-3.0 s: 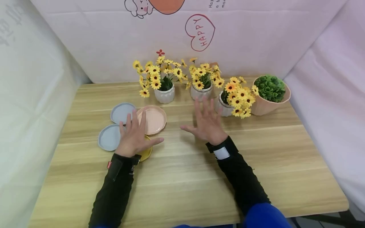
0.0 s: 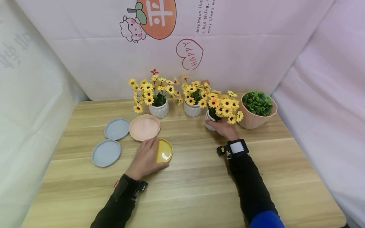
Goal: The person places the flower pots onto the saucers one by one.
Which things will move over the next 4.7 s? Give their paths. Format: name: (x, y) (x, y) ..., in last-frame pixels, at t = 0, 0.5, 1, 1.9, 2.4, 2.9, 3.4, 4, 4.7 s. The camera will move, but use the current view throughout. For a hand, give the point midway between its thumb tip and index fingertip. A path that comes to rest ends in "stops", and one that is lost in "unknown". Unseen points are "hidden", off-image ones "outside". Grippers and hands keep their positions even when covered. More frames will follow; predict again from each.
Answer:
white pot of yellow flowers: (220, 112) (214, 114) (207, 116) (198, 120) (193, 123) (188, 126) (184, 129) (184, 127) (167, 127)
left hand: (167, 151) (166, 148) (166, 147) (166, 147) (166, 146) (166, 146) (165, 147) (161, 148) (159, 148)
right hand: (220, 116) (213, 119) (207, 119) (200, 128) (190, 124) (188, 129) (184, 134) (181, 131) (163, 129)

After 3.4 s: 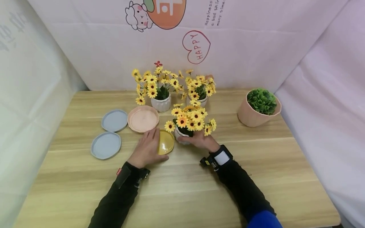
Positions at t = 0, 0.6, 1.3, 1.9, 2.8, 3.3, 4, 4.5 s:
yellow saucer: (164, 142) (163, 143) (160, 143) (159, 147) (159, 150) (162, 151) (162, 151) (166, 152)
white pot of yellow flowers: (188, 125) (189, 122) (173, 122) (161, 128) (163, 131) (165, 132) (166, 132) (169, 132)
left hand: (167, 143) (163, 143) (161, 143) (160, 141) (161, 140) (163, 138) (164, 138) (168, 138)
right hand: (187, 129) (184, 127) (167, 124) (157, 134) (157, 139) (163, 139) (165, 139) (168, 139)

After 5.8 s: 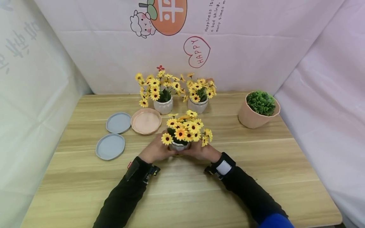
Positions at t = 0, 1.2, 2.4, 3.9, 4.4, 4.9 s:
yellow saucer: (180, 151) (190, 153) (198, 153) hidden hidden hidden
white pot of yellow flowers: (184, 132) (196, 133) (205, 134) (216, 137) (218, 134) (221, 128)
left hand: (181, 140) (190, 141) (198, 142) (212, 144) stops
right hand: (181, 140) (193, 141) (200, 141) (212, 145) (214, 140) (217, 135)

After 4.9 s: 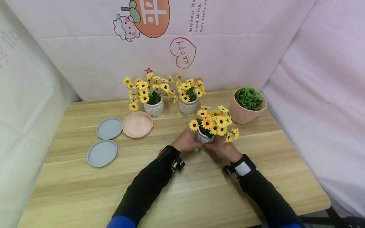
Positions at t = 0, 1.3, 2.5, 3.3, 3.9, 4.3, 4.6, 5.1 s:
white pot of yellow flowers: (212, 126) (214, 110) (216, 107) stops
left hand: (204, 144) (208, 125) (198, 117) (133, 134) (104, 154) (105, 154) (104, 153) (110, 153)
right hand: (208, 133) (212, 120) (214, 121) (190, 109) (191, 100) (191, 95) stops

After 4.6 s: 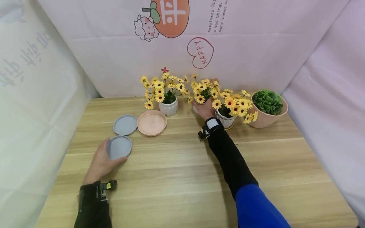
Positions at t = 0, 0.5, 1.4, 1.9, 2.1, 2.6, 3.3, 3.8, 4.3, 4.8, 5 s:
blue-gray saucer: (119, 148) (123, 149) (150, 149) (158, 148) (163, 148) (172, 146) stops
white pot of yellow flowers: (203, 95) (203, 95) (203, 95) (204, 95) (204, 95) (202, 97) (200, 102) (198, 106) (198, 110) (198, 116) (199, 118)
left hand: (120, 148) (125, 149) (151, 149) (160, 147) (164, 147) (173, 146) stops
right hand: (204, 95) (206, 95) (206, 96) (206, 97) (206, 97) (204, 99) (196, 105) (195, 110) (194, 114) (196, 118) (196, 120)

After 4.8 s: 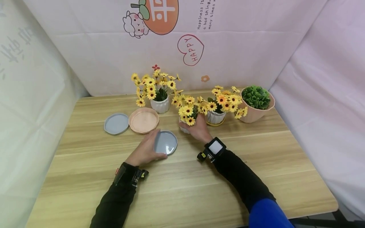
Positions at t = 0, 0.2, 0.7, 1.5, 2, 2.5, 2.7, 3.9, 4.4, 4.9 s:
blue-gray saucer: (165, 143) (165, 143) (165, 143) (165, 144) (165, 143) (165, 143) (165, 143) (158, 146) stops
white pot of yellow flowers: (190, 113) (191, 114) (191, 119) (190, 127) (190, 129) (187, 125) (185, 123) (159, 130) stops
right hand: (188, 115) (188, 117) (187, 123) (186, 132) (186, 134) (183, 129) (180, 127) (158, 135) stops

